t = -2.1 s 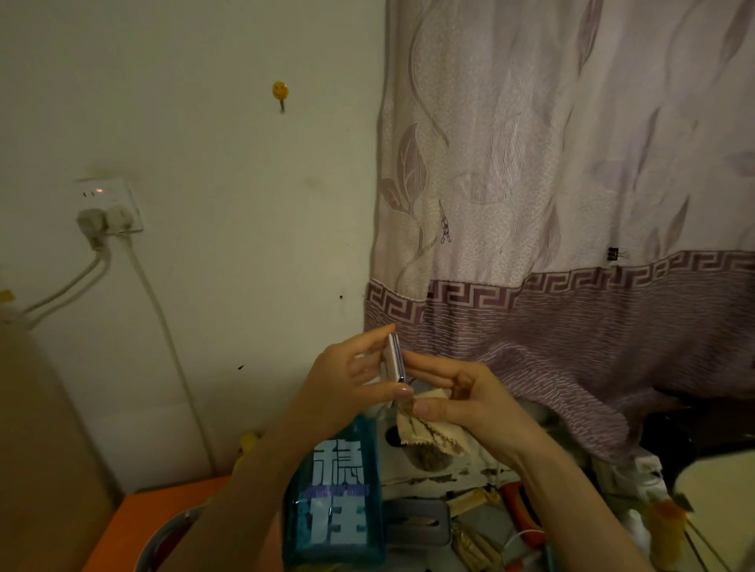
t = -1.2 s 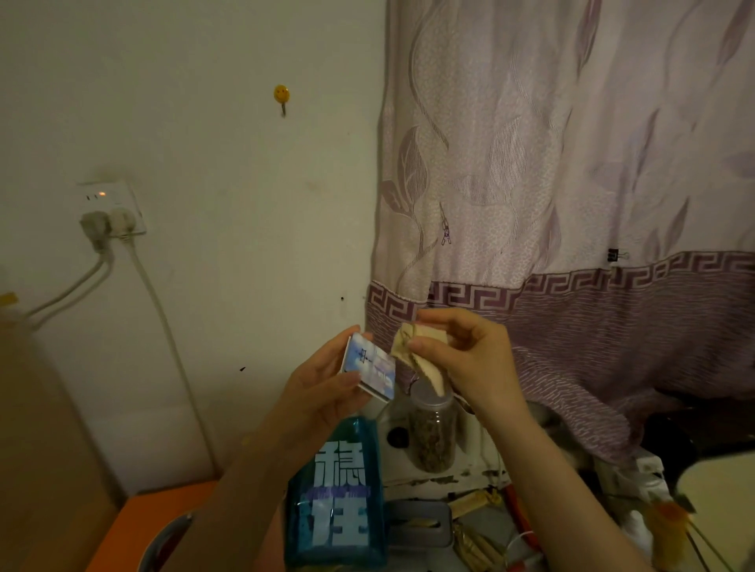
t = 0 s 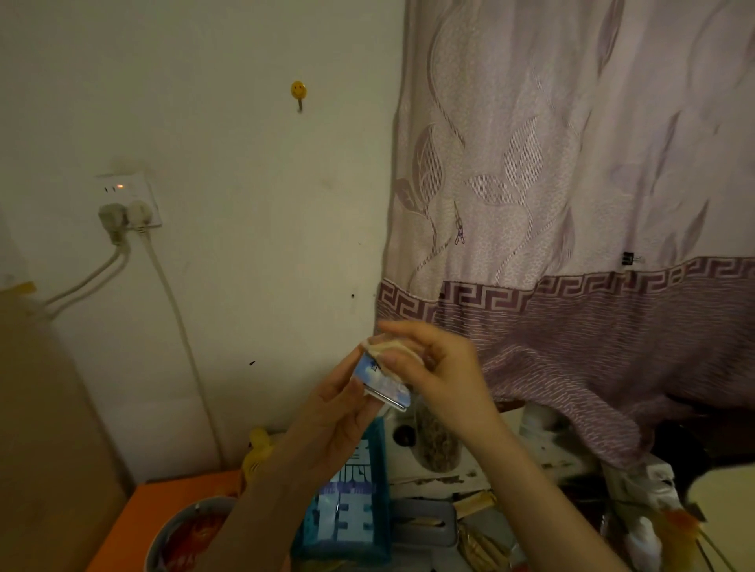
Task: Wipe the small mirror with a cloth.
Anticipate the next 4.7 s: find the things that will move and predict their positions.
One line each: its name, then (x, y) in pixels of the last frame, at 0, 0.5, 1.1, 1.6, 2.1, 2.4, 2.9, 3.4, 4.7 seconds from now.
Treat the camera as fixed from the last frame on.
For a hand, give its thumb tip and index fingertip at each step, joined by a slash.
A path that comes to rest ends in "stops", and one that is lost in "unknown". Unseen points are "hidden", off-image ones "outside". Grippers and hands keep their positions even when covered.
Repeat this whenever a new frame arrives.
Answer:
small blue square mirror: (372, 370) (381, 373) (378, 369) (387, 376) (379, 388) (388, 408) (388, 490) outside outside
small beige cloth: (395, 351) (416, 358) (399, 392) (412, 361) (447, 383) (435, 425) (432, 505) outside outside
right hand: (385, 351)/(380, 320) (411, 355)/(406, 323) (397, 392)/(390, 357) (405, 368)/(403, 334) (444, 376)/(448, 335) (423, 417)/(427, 382) (415, 499)/(425, 462) outside outside

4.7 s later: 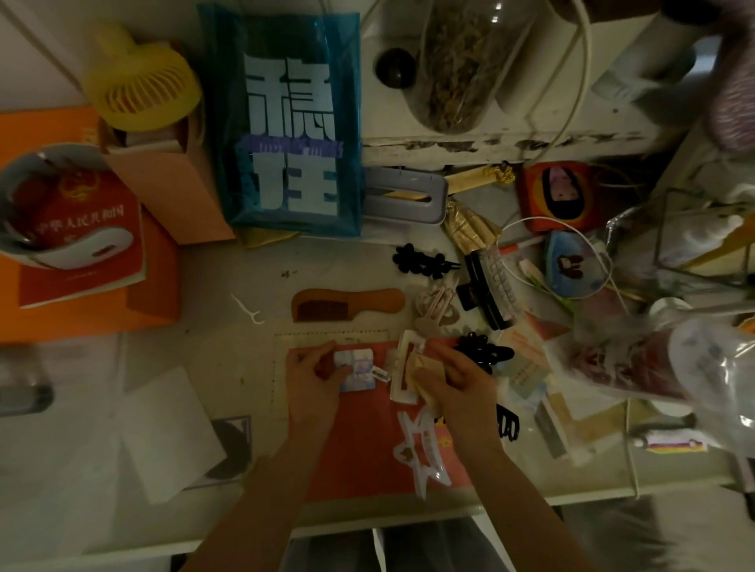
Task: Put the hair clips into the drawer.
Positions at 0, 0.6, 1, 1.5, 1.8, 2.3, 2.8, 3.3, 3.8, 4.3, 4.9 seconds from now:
small beige cloth: (427, 377) (368, 393) (207, 461) (29, 498) outside (4, 500) (22, 500) stops
gray desk drawer: hidden hidden hidden hidden hidden hidden hidden (57, 561) (57, 561) (82, 539) outside
left hand: (345, 368)/(332, 348) (278, 416)/(255, 389) (120, 514)/(80, 482) outside outside outside outside outside (83, 548)/(69, 529) (81, 532)/(91, 544) outside
right hand: (418, 374)/(425, 346) (352, 399)/(355, 379) (184, 470)/(184, 448) outside/(11, 493) outside outside outside outside (145, 571)/(130, 538) (163, 558)/(150, 533) outside/(133, 556)

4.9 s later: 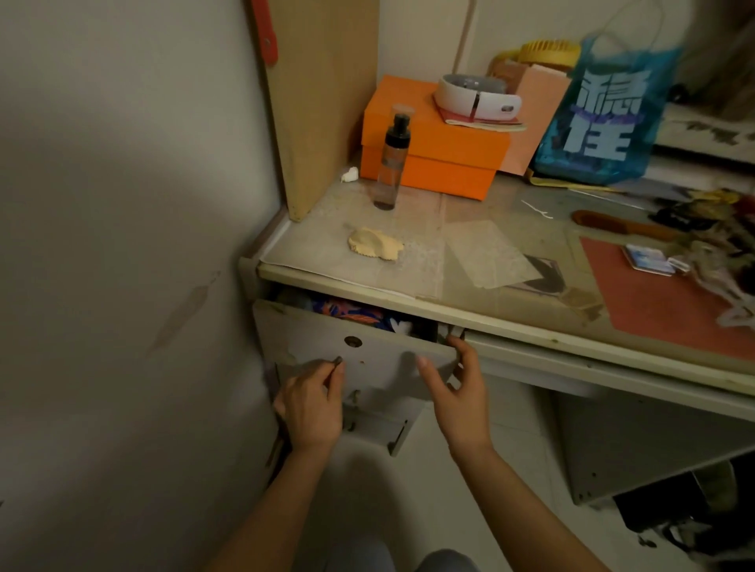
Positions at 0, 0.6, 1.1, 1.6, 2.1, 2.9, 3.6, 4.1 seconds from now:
gray desk drawer: (354, 357) (342, 390) (325, 449) (325, 451) (329, 429) stops
left hand: (338, 364)/(341, 381) (321, 342)/(234, 325) (302, 397)/(212, 372) (307, 396)/(200, 358) (372, 357)/(345, 292) (594, 171)/(592, 97) outside outside
right hand: (417, 360)/(444, 332) (419, 383)/(437, 384) (411, 437)/(434, 451) (410, 437)/(434, 442) (429, 384)/(447, 332) (634, 192)/(667, 137) outside outside

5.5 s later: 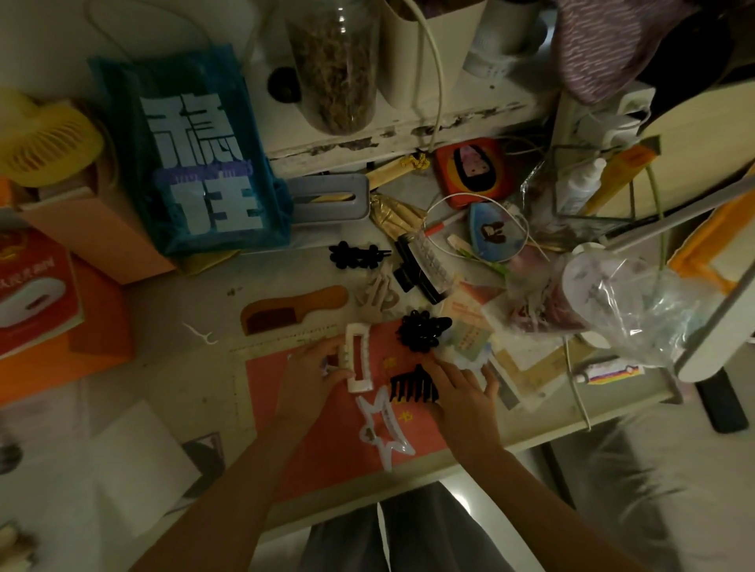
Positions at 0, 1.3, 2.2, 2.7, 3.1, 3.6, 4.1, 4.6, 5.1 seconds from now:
white rectangular hair clip: (357, 357) (174, 486) outside outside outside outside outside outside outside
long black claw clip: (414, 386) (248, 448) outside outside outside outside stops
left hand: (353, 369)/(350, 339) (168, 526)/(128, 510) outside outside outside outside outside outside outside
right hand: (427, 403)/(426, 363) (261, 468)/(237, 420) outside outside outside outside outside outside outside

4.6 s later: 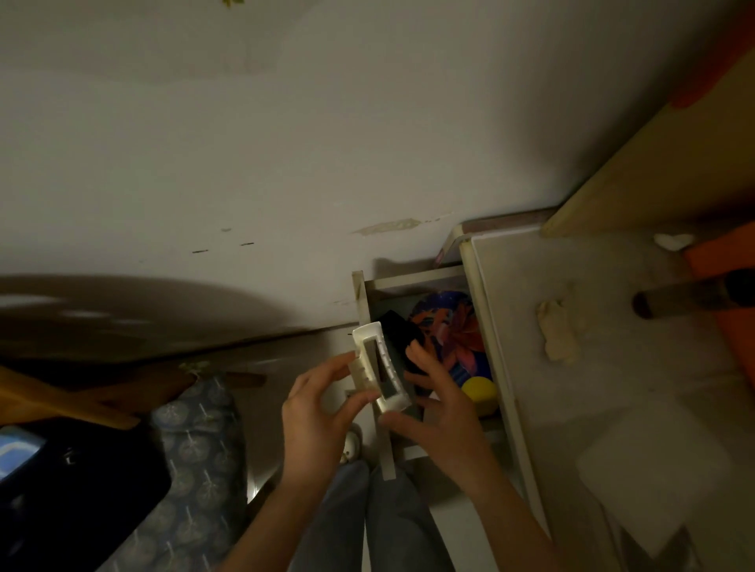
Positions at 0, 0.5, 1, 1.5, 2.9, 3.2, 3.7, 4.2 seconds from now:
white rectangular hair clip: (380, 367) (401, 368) (426, 394) (412, 385) stops
left hand: (375, 395)/(361, 356) (393, 394)/(381, 358) (398, 418)/(375, 347) (400, 418)/(371, 353) (635, 542)/(682, 456) outside outside outside
right hand: (377, 419)/(406, 343) (397, 407)/(408, 360) (424, 427)/(431, 390) (417, 418)/(418, 383) outside outside outside outside

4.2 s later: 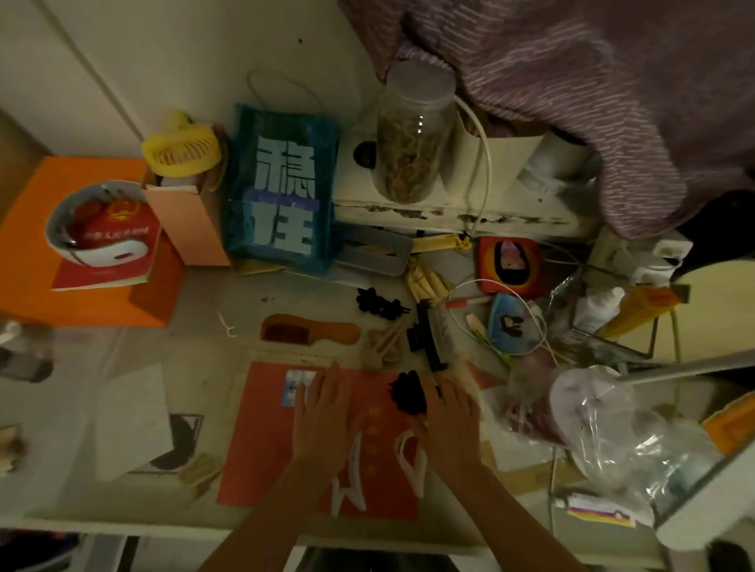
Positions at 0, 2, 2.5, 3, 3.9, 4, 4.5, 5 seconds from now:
black flower hair clip: (410, 393) hidden (369, 345) (135, 419) outside outside outside outside
beige openwork hair clip: (385, 344) (352, 350) (249, 374) (34, 426) outside outside outside outside
left hand: (367, 403)/(347, 365) (470, 429)/(471, 396) unknown

